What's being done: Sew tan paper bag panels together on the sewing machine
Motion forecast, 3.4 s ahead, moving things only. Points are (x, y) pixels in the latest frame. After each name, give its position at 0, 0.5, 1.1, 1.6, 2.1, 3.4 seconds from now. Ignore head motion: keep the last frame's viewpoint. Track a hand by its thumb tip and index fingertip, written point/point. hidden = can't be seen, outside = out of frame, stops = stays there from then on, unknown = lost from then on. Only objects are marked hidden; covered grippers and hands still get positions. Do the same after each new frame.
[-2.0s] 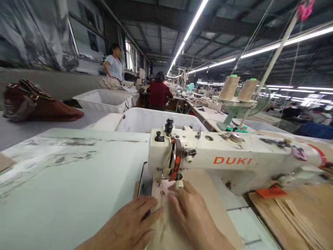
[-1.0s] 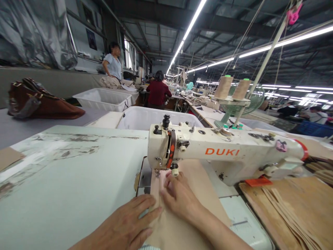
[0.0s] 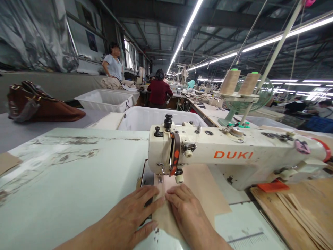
tan rectangular bag panel: (190, 191) (191, 185) (191, 185) (186, 195) (176, 225) (199, 209)
left hand: (152, 221)/(165, 201) (156, 212)/(168, 189) (157, 207)/(166, 186) (159, 209)/(167, 188) (153, 203)/(161, 188) (153, 210)/(163, 187)
right hand: (172, 199)/(162, 200) (171, 196)/(163, 190) (173, 193)/(162, 183) unknown

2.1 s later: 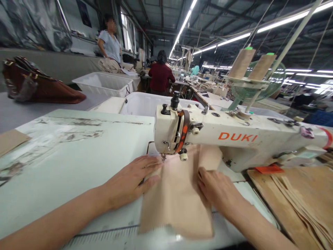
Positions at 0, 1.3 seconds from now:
tan rectangular bag panel: (178, 194) (199, 183)
left hand: (158, 176)/(165, 165) (157, 183)/(167, 164)
right hand: (202, 174)/(203, 175) (170, 170)/(168, 157)

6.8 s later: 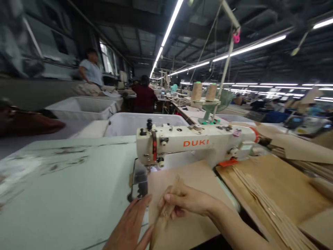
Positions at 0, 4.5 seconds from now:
tan rectangular bag panel: (193, 205) (175, 183)
tan zipper strip: (166, 212) (147, 199)
left hand: (146, 225)/(148, 200) outside
right hand: (163, 198)/(160, 213) (157, 204)/(149, 194)

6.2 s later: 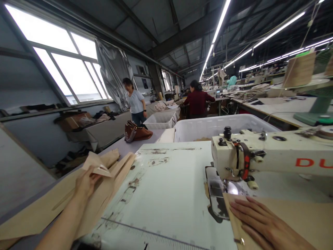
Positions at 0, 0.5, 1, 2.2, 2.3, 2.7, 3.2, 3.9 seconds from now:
tan rectangular bag panel: (286, 224) (282, 227) outside outside outside outside outside outside
long tan notched bag panel: (96, 184) hidden hidden (196, 213) (194, 215) (194, 218) (194, 217) (193, 213)
tan zipper strip: (235, 222) (233, 229) (230, 240) hidden hidden hidden hidden (241, 244)
right hand: (251, 233)/(235, 211) (247, 231)/(233, 212) (251, 235)/(237, 213) (258, 246)/(239, 223) (258, 245)/(238, 222) (259, 240)/(237, 219) (259, 240)/(237, 218) (248, 218)/(233, 203)

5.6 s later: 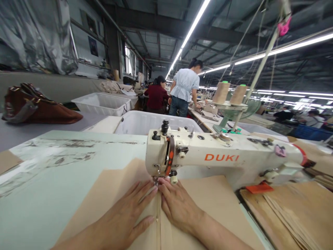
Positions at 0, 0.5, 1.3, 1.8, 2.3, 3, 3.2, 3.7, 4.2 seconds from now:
tan rectangular bag panel: (208, 212) (197, 216) (203, 216) (201, 220) (200, 219) (205, 220) (204, 218) stops
long tan notched bag panel: (114, 208) (117, 201) (114, 198) (112, 212) (111, 213) (109, 215) (107, 213) (107, 219) (99, 237)
tan zipper strip: (158, 217) (153, 211) (154, 224) (153, 234) (155, 231) (157, 232) (156, 229) (157, 230) (156, 220)

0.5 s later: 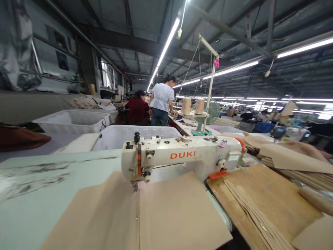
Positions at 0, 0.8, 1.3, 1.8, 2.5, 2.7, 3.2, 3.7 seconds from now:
long tan notched bag panel: (99, 217) (96, 214) (94, 229) (93, 231) (90, 233) (89, 231) (88, 237) outside
tan zipper strip: (138, 218) (140, 230) (139, 242) (141, 238) (143, 237) (142, 235) (142, 235) (142, 226)

